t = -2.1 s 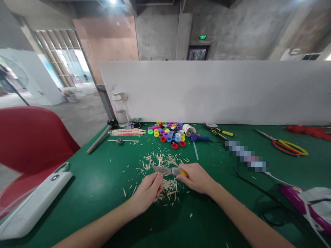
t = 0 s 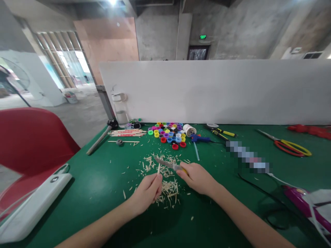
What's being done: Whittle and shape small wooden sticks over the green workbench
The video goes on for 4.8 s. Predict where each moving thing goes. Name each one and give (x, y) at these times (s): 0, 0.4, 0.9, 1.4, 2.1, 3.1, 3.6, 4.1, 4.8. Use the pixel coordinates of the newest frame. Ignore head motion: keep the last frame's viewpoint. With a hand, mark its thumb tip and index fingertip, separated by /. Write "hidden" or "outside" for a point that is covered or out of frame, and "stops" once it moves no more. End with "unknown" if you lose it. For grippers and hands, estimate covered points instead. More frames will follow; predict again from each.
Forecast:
yellow utility knife: (176, 167) (178, 162) (177, 165) (176, 166) (175, 164) (174, 165) (174, 166) (174, 167) (175, 159)
small wooden stick: (159, 170) (160, 169) (160, 170) (159, 170) (165, 176) (156, 166) (156, 168) (156, 168) (166, 175)
left hand: (162, 173)/(159, 191) (163, 176)/(160, 196) (164, 176)/(160, 195) (162, 174)/(159, 191) (165, 181)/(161, 205) (161, 170)/(158, 188) (161, 171)/(159, 188) (161, 171)/(159, 188) (169, 185)/(163, 210)

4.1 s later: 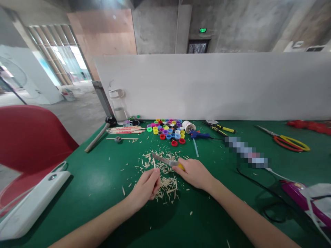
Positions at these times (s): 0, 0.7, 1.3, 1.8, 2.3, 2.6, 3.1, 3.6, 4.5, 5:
yellow utility knife: (173, 163) (174, 156) (177, 165) (179, 162) (170, 166) (170, 165) (178, 156) (171, 170) (181, 154) (177, 166)
small wooden stick: (155, 165) (165, 172) (153, 162) (155, 162) (158, 168) (157, 167) (156, 161) (158, 170) (175, 194) (159, 171)
left hand: (160, 167)/(158, 184) (168, 181)/(162, 206) (160, 170)/(156, 186) (160, 169)/(156, 186) (161, 170)/(156, 188) (156, 169)/(148, 182) (160, 167)/(153, 187) (165, 171)/(159, 183) (174, 201)/(158, 223) (166, 175)/(166, 191)
right hand: (173, 167)/(182, 170) (175, 160)/(182, 167) (176, 167)/(183, 171) (180, 165)/(185, 171) (170, 169)/(176, 171) (168, 170)/(174, 170) (180, 158)/(186, 164) (169, 175)/(178, 173) (180, 155)/(185, 160) (176, 169)/(182, 172)

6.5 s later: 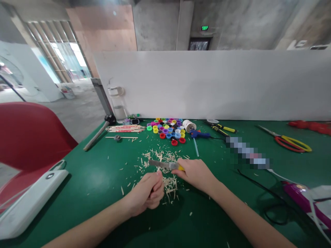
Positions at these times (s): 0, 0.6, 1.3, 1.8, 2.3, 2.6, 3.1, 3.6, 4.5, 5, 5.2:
yellow utility knife: (173, 166) (175, 174) (189, 148) (176, 174) (175, 173) (189, 149) (177, 174) (176, 171) (173, 173) (173, 170) (173, 168)
small wooden stick: (158, 169) (161, 169) (167, 175) (162, 174) (163, 179) (170, 186) (163, 172) (161, 176) (159, 169) stops
left hand: (163, 173)/(157, 193) (165, 179)/(155, 198) (170, 186)/(160, 212) (169, 184)/(160, 207) (169, 184)/(163, 207) (176, 201)/(164, 224) (168, 182)/(159, 205) (166, 182)/(152, 203) (166, 178)/(156, 199) (165, 177)/(155, 197) (164, 177)/(153, 197)
right hand: (173, 169)/(182, 168) (175, 177)/(183, 177) (191, 151)/(198, 159) (175, 177)/(184, 177) (173, 178)/(183, 175) (189, 153)/(197, 159) (176, 180)/(185, 176) (174, 177)/(184, 173) (173, 177)/(182, 176) (173, 175)/(182, 173) (173, 168)/(182, 168)

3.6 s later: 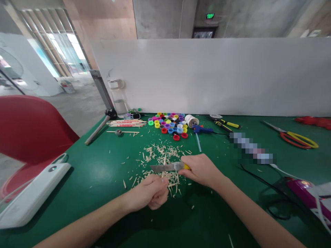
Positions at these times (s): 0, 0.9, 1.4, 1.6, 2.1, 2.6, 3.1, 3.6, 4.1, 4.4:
yellow utility knife: (178, 166) (175, 168) (176, 165) (175, 163) (179, 162) (179, 162) (176, 158) (180, 156) (186, 148) (187, 153)
small wooden stick: (164, 171) (161, 164) (161, 167) (160, 166) (164, 166) (160, 167) (158, 162) (159, 161) (166, 168) (161, 162)
left hand: (169, 177)/(154, 197) (169, 173)/(158, 193) (167, 172)/(157, 191) (166, 172)/(156, 191) (169, 175)/(159, 196) (165, 169)/(159, 189) (163, 163)/(154, 180) (164, 167)/(156, 185) (167, 176)/(160, 195) (164, 170)/(157, 188)
right hand: (176, 172)/(186, 168) (175, 172)/(185, 171) (175, 170)/(184, 168) (175, 163)/(184, 163) (177, 165)/(185, 167) (178, 165)/(186, 168) (174, 161)/(185, 163) (180, 160)/(187, 165) (186, 153)/(195, 159) (187, 156)/(194, 162)

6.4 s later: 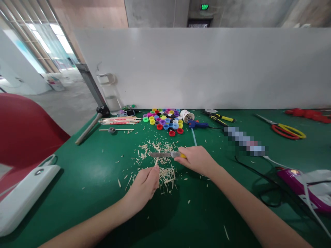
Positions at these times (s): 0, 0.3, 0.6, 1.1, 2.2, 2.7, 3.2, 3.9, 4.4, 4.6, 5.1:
yellow utility knife: (175, 154) (188, 141) (179, 156) (182, 153) (172, 156) (175, 159) (173, 152) (173, 156) (174, 152) (189, 142) (172, 157)
small wooden stick: (157, 161) (168, 173) (158, 164) (156, 159) (155, 161) (154, 162) (153, 159) (156, 161) (155, 158) (155, 161) (154, 162)
left hand: (161, 164)/(154, 182) (165, 183)/(159, 213) (160, 168)/(154, 191) (159, 167)/(153, 188) (156, 165)/(148, 186) (159, 165)/(151, 185) (155, 162)/(150, 180) (159, 164)/(154, 180) (157, 160)/(151, 177) (155, 165)/(150, 188) (155, 168)/(154, 186)
right hand: (173, 158)/(183, 157) (186, 144)/(193, 149) (177, 160)/(185, 161) (181, 156)/(188, 159) (172, 158)/(180, 156) (174, 163)/(182, 162) (173, 156)/(181, 155) (173, 160)/(182, 159) (172, 156)/(182, 153) (185, 147)/(194, 150) (172, 161)/(180, 161)

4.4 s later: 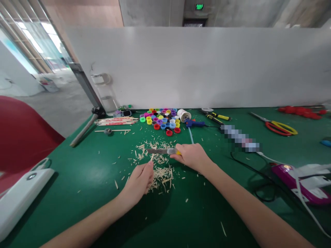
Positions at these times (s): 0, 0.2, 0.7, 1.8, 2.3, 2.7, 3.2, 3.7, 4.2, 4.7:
yellow utility knife: (171, 152) (186, 141) (170, 156) (177, 145) (171, 159) (189, 137) (173, 155) (169, 160) (173, 147) (173, 156)
small wooden stick: (152, 158) (153, 161) (152, 162) (163, 168) (156, 162) (166, 173) (155, 160) (154, 164) (165, 181) (153, 161)
left hand: (154, 159)/(148, 177) (152, 165)/(147, 188) (152, 167)/(152, 186) (162, 178)/(156, 203) (158, 166)/(152, 189) (161, 177)/(152, 205) (158, 165)/(152, 186) (158, 168)/(153, 190) (161, 189)/(155, 212) (156, 165)/(151, 187)
right hand: (170, 155)/(179, 152) (183, 146)/(191, 148) (169, 160)/(178, 160) (178, 148)/(186, 153) (171, 163)/(180, 167) (187, 141)/(196, 147) (176, 157)/(177, 163) (166, 165)/(173, 162) (174, 148)/(181, 151) (171, 159)/(176, 160)

